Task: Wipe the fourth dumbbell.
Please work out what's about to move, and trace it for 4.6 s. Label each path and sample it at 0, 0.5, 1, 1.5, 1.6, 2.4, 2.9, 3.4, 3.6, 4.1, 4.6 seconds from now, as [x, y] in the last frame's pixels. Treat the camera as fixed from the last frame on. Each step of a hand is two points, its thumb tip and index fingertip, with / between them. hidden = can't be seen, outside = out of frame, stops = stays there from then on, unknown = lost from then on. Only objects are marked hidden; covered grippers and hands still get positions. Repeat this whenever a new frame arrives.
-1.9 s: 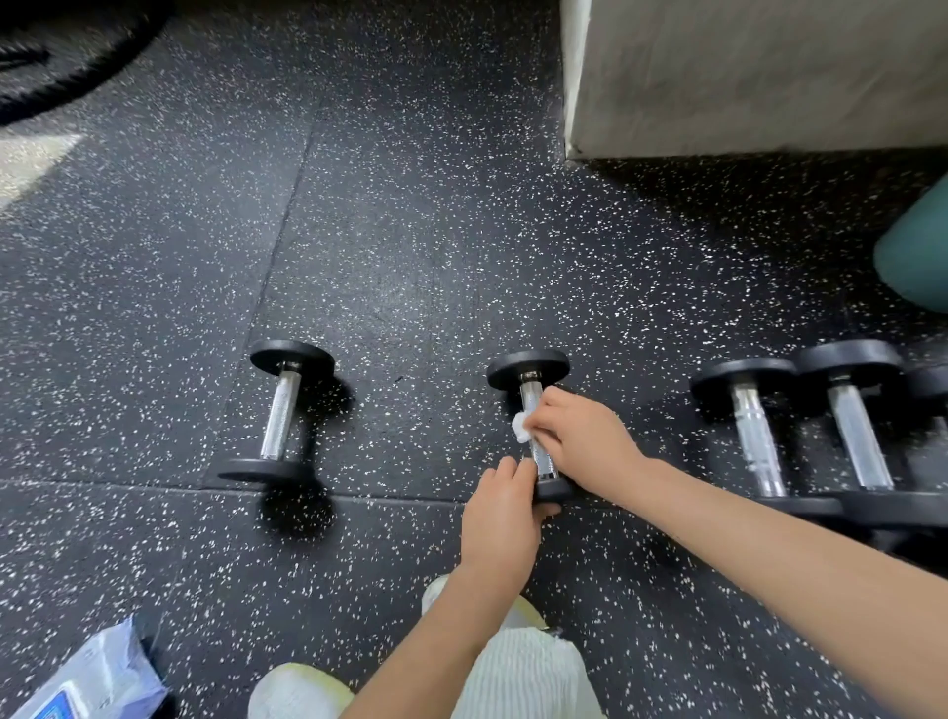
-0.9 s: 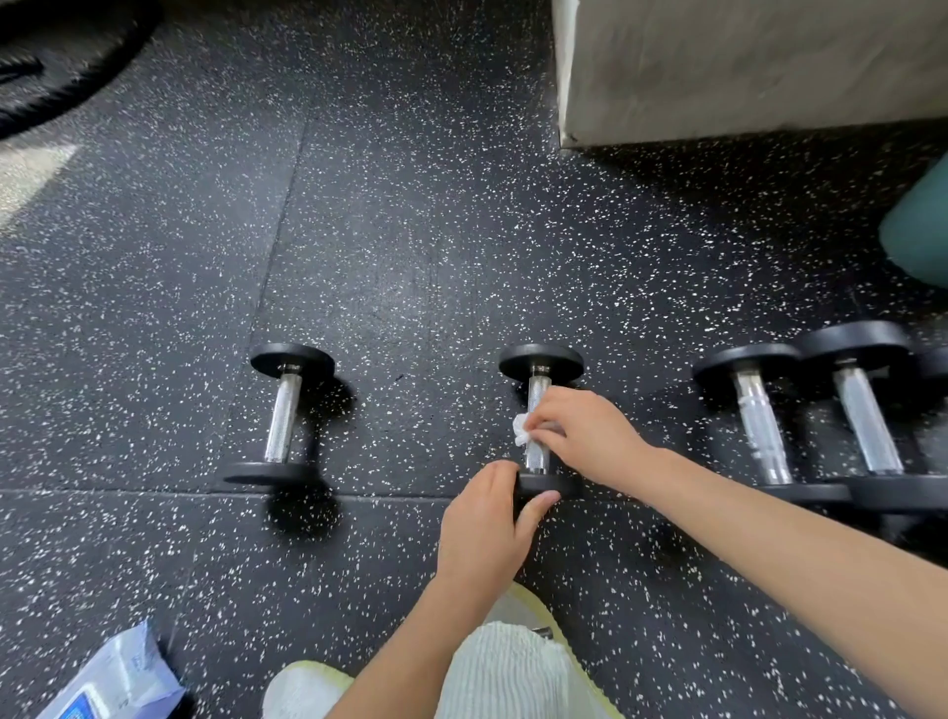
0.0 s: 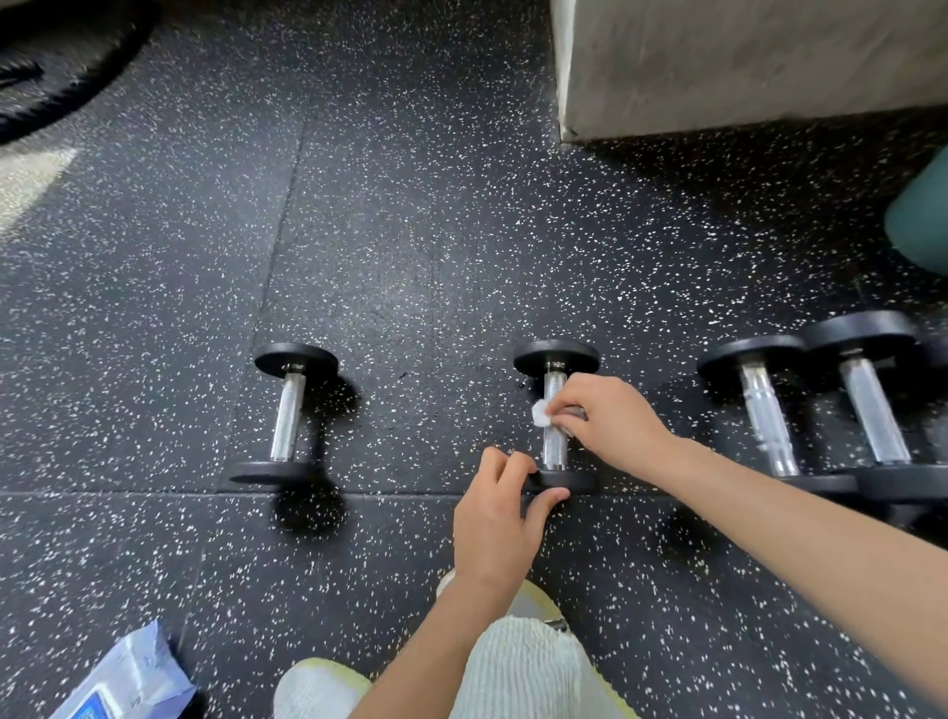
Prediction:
small white wet wipe: [541, 414] [545, 399] [555, 380] [572, 377] [576, 375] [593, 418] [595, 436] [609, 456] [604, 436] [619, 447] [625, 441]
small black dumbbell with chrome handle: [555, 421] [560, 421] [571, 420] [586, 420] [589, 420] [608, 422] [608, 421] [618, 420] [616, 421] [634, 421] [640, 420]
left hand: [561, 483]/[529, 480] [558, 481]/[534, 486] [572, 485]/[560, 486] [587, 495]/[600, 481] [583, 502]/[607, 478] [610, 521]/[635, 488] [617, 555]/[630, 494] [626, 547]/[639, 496] [621, 541]/[633, 496] [633, 541]/[657, 496] [628, 520]/[658, 488]
right hand: [554, 418]/[549, 416] [558, 405]/[553, 404] [569, 382]/[564, 386] [590, 389]/[584, 385] [595, 390]/[587, 380] [612, 419]/[606, 421] [612, 441]/[604, 439] [627, 456]/[618, 457] [620, 441]/[612, 441] [631, 447]/[622, 453] [636, 443]/[627, 446]

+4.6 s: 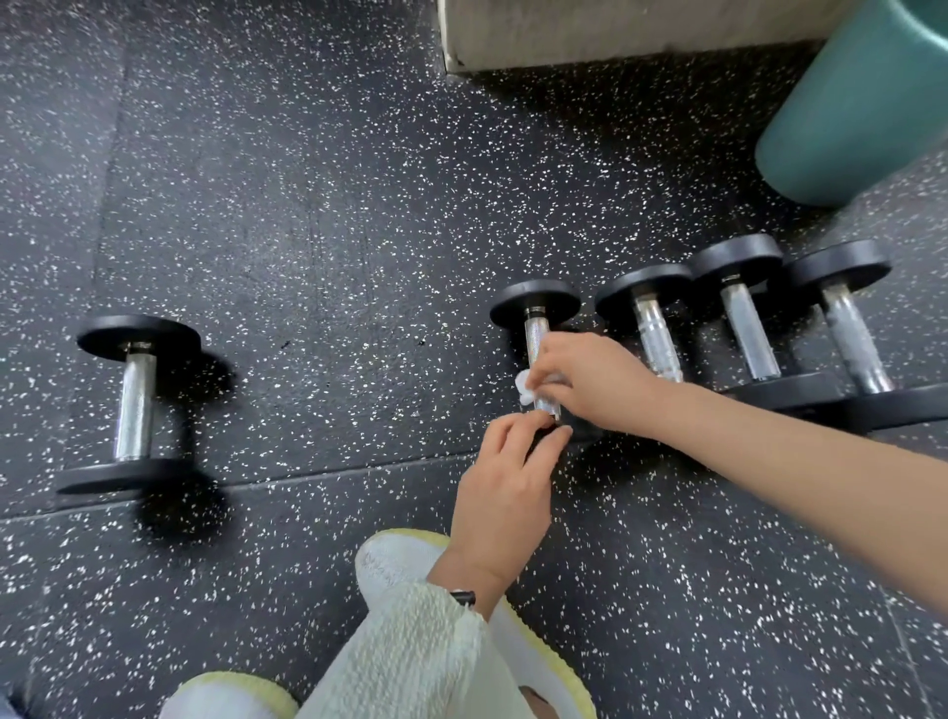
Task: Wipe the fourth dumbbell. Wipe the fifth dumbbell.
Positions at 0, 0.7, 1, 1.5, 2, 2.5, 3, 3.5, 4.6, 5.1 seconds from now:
small white wet wipe: [526, 387] [539, 390] [535, 348] [544, 335] [547, 324] [551, 355] [533, 389] [175, 418] [143, 521] [131, 480]
small black dumbbell with chrome handle: [541, 365] [551, 364] [556, 367] [562, 366] [565, 364] [567, 364] [553, 352] stops
small black dumbbell with chrome handle: [135, 405] [135, 405] [135, 405] [135, 405] [135, 405] [135, 405] [135, 405] [117, 410] [183, 454] [182, 457]
left hand: [531, 467]/[558, 431] [534, 449]/[577, 427] [529, 457]/[583, 420] [562, 436]/[562, 425] [563, 439]/[574, 424] [576, 445]/[570, 429] [425, 432]/[444, 409] [130, 517]/[59, 447] [226, 522]/[139, 523] [216, 532]/[125, 524]
right hand: [536, 388]/[528, 392] [557, 392]/[545, 400] [547, 345]/[542, 356] [568, 344]/[558, 348] [569, 321]/[558, 328] [567, 354]/[555, 360] [562, 357]/[542, 383] [193, 383]/[167, 399] [180, 515]/[161, 525] [152, 480]/[149, 480]

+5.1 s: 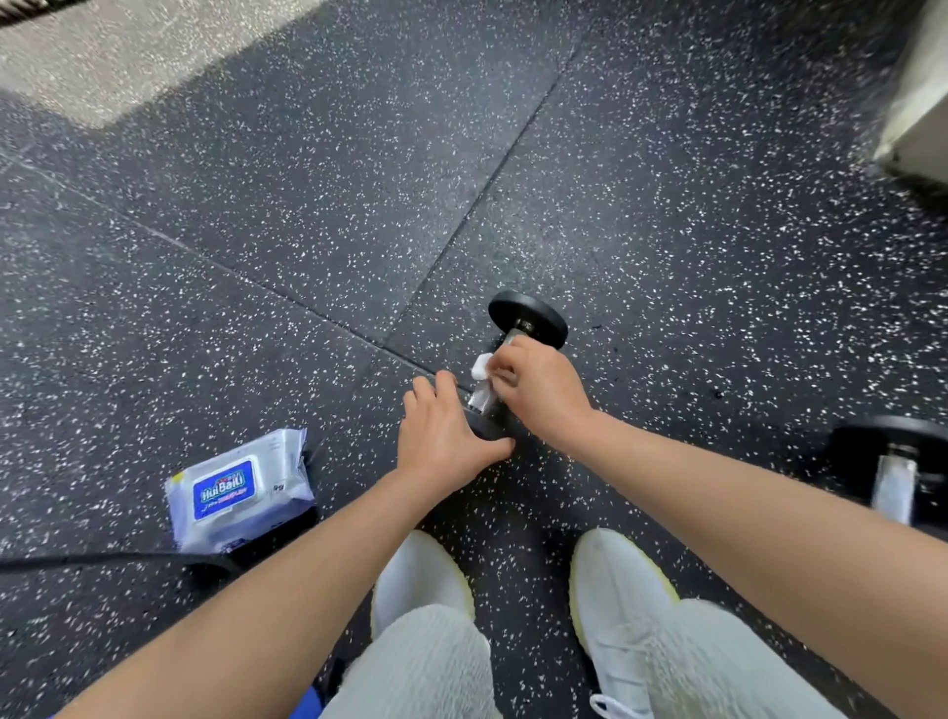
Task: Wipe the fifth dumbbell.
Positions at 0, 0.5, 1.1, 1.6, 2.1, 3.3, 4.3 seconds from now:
small white wet wipe: [481, 368] [495, 353] [503, 343] [508, 336] [499, 360] [488, 403] [497, 409]
small black dumbbell with chrome handle: [499, 369] [500, 372] [502, 371] [504, 372] [505, 374] [520, 377] [528, 380]
left hand: [516, 445]/[456, 395] [521, 444]/[453, 382] [516, 422]/[457, 398] [520, 429]/[460, 397] [519, 426]/[465, 394] [524, 443]/[475, 392] [539, 453]/[480, 391]
right hand: [494, 377]/[490, 375] [508, 356]/[507, 362] [533, 359]/[526, 363] [538, 351]/[527, 346] [522, 371]/[515, 375] [504, 411]/[501, 411] [512, 418]/[511, 422]

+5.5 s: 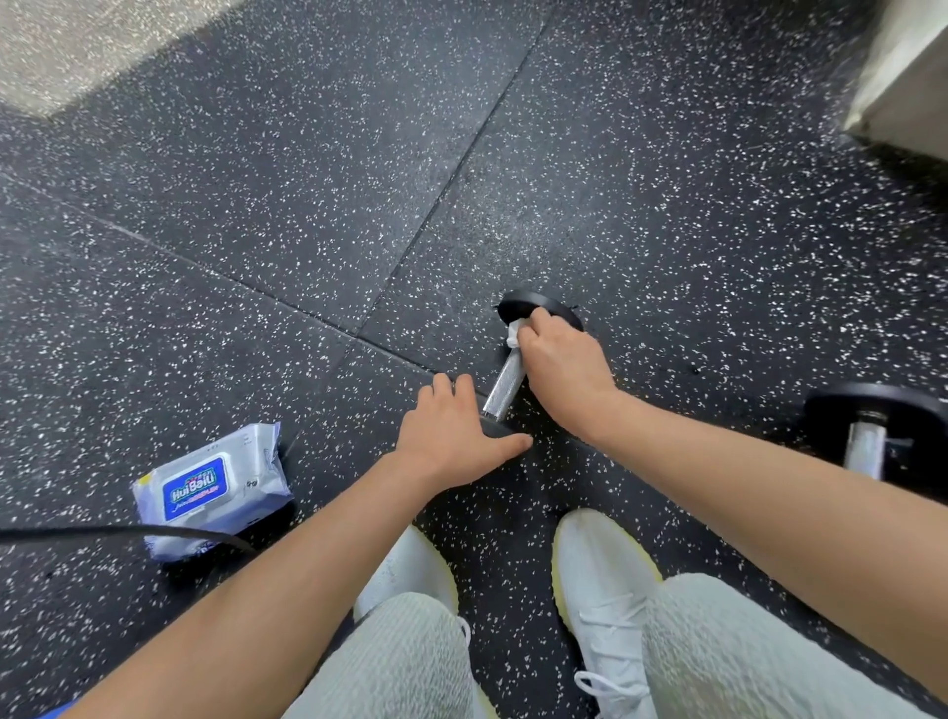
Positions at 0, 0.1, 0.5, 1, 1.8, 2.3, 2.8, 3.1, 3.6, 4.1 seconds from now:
small white wet wipe: [515, 334] [510, 353] [508, 352] [495, 386] [509, 376] [522, 367] [529, 362] [512, 414] [514, 412] [524, 392]
small black dumbbell with chrome handle: [511, 372] [513, 372] [512, 374] [521, 370] [529, 379] [534, 382] [538, 383] stops
left hand: [533, 440]/[471, 399] [535, 441]/[471, 394] [527, 438]/[472, 384] [536, 448]/[477, 394] [546, 454]/[486, 383] [553, 459]/[489, 374] [552, 453]/[496, 374] [554, 459]/[491, 375] [561, 463]/[497, 392] [550, 455]/[499, 380]
right hand: [547, 351]/[536, 343] [544, 376]/[535, 370] [533, 378]/[527, 370] [509, 390]/[513, 397] [522, 381]/[521, 386] [538, 370]/[538, 380] [542, 364]/[540, 374] [531, 428]/[533, 434] [538, 423]/[539, 429] [560, 423]/[553, 416]

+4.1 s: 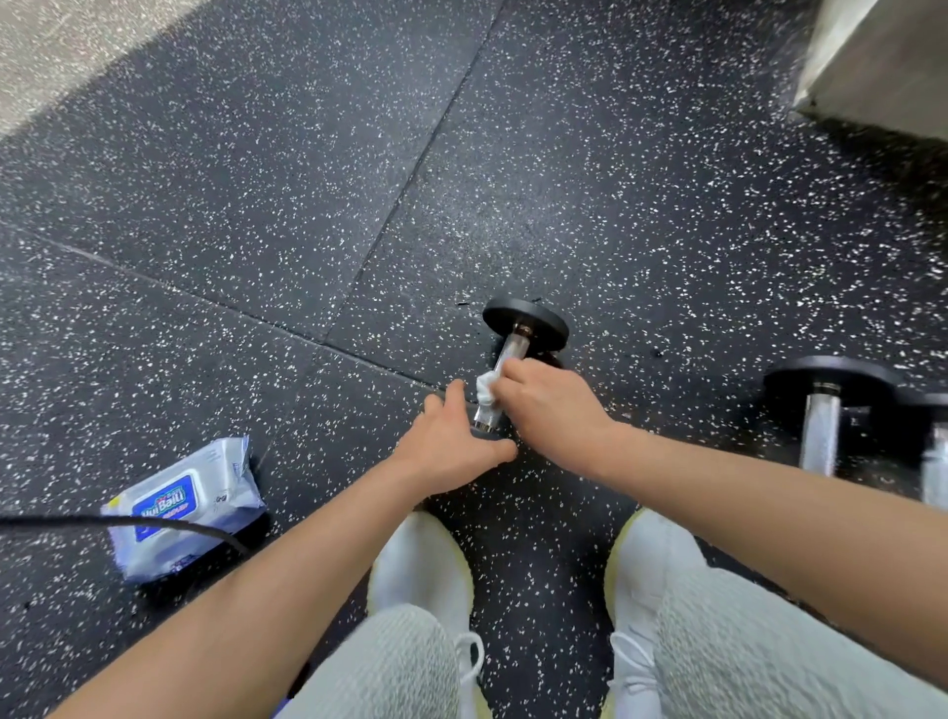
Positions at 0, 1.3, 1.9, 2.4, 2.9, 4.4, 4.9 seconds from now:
small white wet wipe: [486, 388] [485, 403] [485, 416] [502, 388] [513, 379] [534, 352] [539, 358]
small black dumbbell with chrome handle: [504, 375] [509, 378] [519, 378] [521, 381] [529, 386] [538, 391] [542, 395]
left hand: [512, 448]/[462, 378] [517, 455]/[474, 405] [531, 462]/[475, 401] [533, 458]/[482, 396] [548, 467]/[486, 398] [557, 470]/[501, 407] [558, 468]/[502, 406]
right hand: [524, 416]/[516, 409] [497, 410]/[498, 413] [505, 423]/[510, 430] [525, 395]/[528, 400] [531, 387]/[531, 391] [554, 361]/[552, 363] [553, 363]/[556, 369]

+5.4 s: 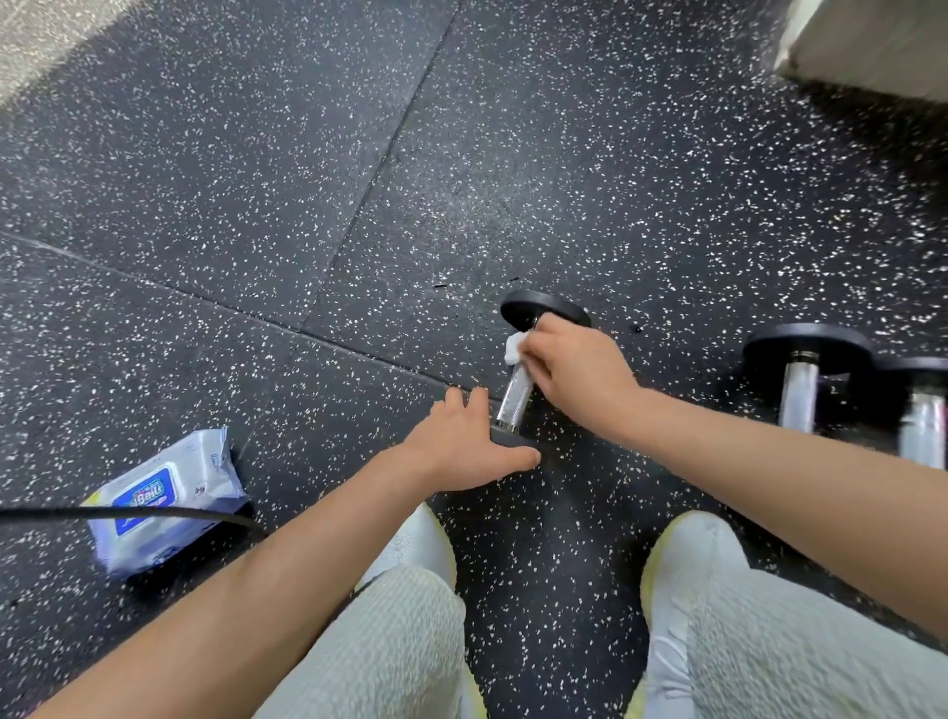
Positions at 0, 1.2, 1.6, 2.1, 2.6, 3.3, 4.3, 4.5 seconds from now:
small white wet wipe: [514, 348] [512, 410] [520, 419] [520, 422] [525, 421] [558, 342] [567, 354] [568, 368]
small black dumbbell with chrome handle: [524, 374] [540, 374] [547, 377] [550, 378] [554, 380] [560, 386] [570, 394] [573, 393]
left hand: [540, 457]/[484, 396] [558, 455]/[492, 385] [570, 465]/[500, 387] [566, 462]/[502, 389] [561, 462]/[509, 388] [567, 458]/[516, 392] [584, 463]/[537, 398] [591, 466]/[533, 401]
right hand: [525, 355]/[527, 362] [529, 423]/[529, 424] [531, 439]/[524, 435] [534, 435]/[530, 433] [541, 432]/[536, 433] [577, 357]/[577, 360] [598, 381]/[592, 377] [588, 388]/[587, 384]

